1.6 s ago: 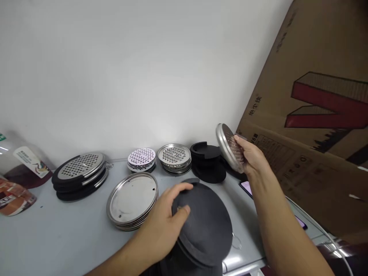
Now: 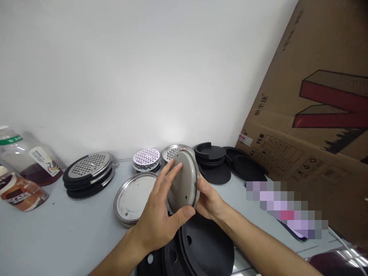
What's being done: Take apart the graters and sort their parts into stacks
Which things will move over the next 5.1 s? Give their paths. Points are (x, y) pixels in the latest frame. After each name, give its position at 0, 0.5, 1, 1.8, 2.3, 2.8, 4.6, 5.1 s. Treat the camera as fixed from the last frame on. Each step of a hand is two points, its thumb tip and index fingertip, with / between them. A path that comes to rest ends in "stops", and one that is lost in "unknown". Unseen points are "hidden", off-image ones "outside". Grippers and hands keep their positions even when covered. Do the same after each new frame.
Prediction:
perforated steel grater tray: (194, 175) (187, 176) (197, 161) (194, 163) (180, 178) (183, 167) (180, 151) (180, 151)
silver metal lid: (182, 182) (151, 166) (133, 171) (133, 194) (140, 199) stops
small perforated silver disc: hidden (183, 176) (197, 160) (193, 163) (179, 178) (149, 164) (146, 156) (146, 156)
perforated steel grater tray: (89, 165) (89, 165) (89, 165) (89, 165) (89, 165) (89, 165) hidden (90, 148)
black plastic grater holder: (76, 180) (76, 180) (76, 180) (76, 180) (76, 180) (76, 180) hidden (73, 167)
left hand: (193, 204)/(181, 165) (135, 159)/(152, 153) (124, 166)/(121, 155) (174, 202)/(173, 184) (182, 197)/(169, 174) (135, 156)/(139, 162) unknown
right hand: (197, 177)/(183, 155) (205, 156)/(183, 157) (211, 148)/(200, 146) (207, 149)/(196, 146) (197, 157)/(182, 157) (197, 156)/(195, 153) (201, 151)/(201, 146) (197, 152)/(195, 147)

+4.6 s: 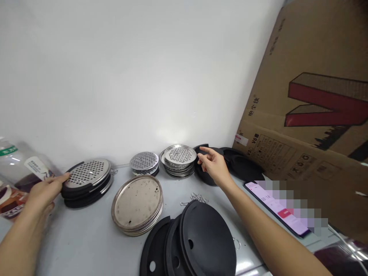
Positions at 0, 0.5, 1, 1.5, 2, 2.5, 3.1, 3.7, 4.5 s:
perforated steel grater tray: hidden (89, 156) (178, 166) (174, 164) (180, 166) (245, 141) (200, 173) (206, 184) (179, 180)
black plastic grater holder: hidden (71, 176) (154, 168) (152, 163) (151, 176) (231, 231) (218, 224) stops
blue metal lid with olive inside: hidden hidden hidden hidden hidden (236, 143) (185, 169) (189, 187) (130, 164)
right hand: (199, 153)/(199, 148) (195, 155)/(192, 149) (192, 168)/(191, 158) (193, 162)/(190, 150) (193, 163)/(192, 158) (238, 135)/(235, 136) (200, 153)/(191, 153) (205, 164)/(177, 167) (186, 175)/(179, 164)

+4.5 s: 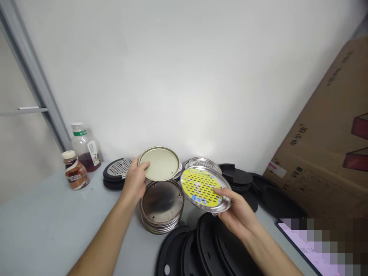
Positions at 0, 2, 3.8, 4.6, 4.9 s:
perforated steel grater tray: (206, 191) (238, 148) (209, 161) stops
blue metal lid with olive inside: (159, 164) (170, 195) stops
small perforated yellow and silver disc: (201, 188) (164, 151) (171, 163) stops
perforated steel grater tray: (121, 167) (121, 167) (122, 168) (124, 165) (132, 161)
black plastic grater holder: (110, 177) (110, 177) (111, 175) (113, 174) (120, 168)
left hand: (153, 162)/(149, 153) (155, 144)/(155, 146) (112, 168)/(107, 170) (117, 167)/(109, 165) unknown
right hand: (213, 189)/(206, 176) (236, 150)/(238, 145) (228, 176)/(223, 166) (224, 178)/(217, 169) (230, 174)/(226, 166)

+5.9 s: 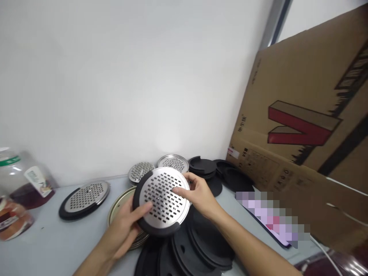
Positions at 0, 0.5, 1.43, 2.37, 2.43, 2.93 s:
perforated steel grater tray: (164, 198) (177, 188) (222, 193) (187, 192) (186, 190) (195, 175)
black plastic grater holder: (144, 215) (168, 222) (216, 235) stops
white metal lid with gold inside: hidden hidden (205, 192) (169, 177) (155, 179) (129, 195)
small perforated steel disc: hidden hidden hidden (185, 192) (184, 192) (191, 171)
right hand: (173, 190)/(175, 178) (190, 182)/(188, 172) (207, 167)/(190, 163) (204, 167)/(180, 178) (203, 166)/(180, 177) (202, 170)/(196, 162)

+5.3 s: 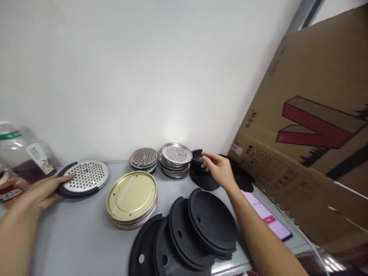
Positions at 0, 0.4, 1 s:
perforated steel grater tray: hidden (92, 145) (207, 202)
black plastic grater holder: hidden (72, 172) (181, 207)
right hand: (204, 157)/(201, 154) (207, 157)/(201, 151) (192, 167)/(193, 173)

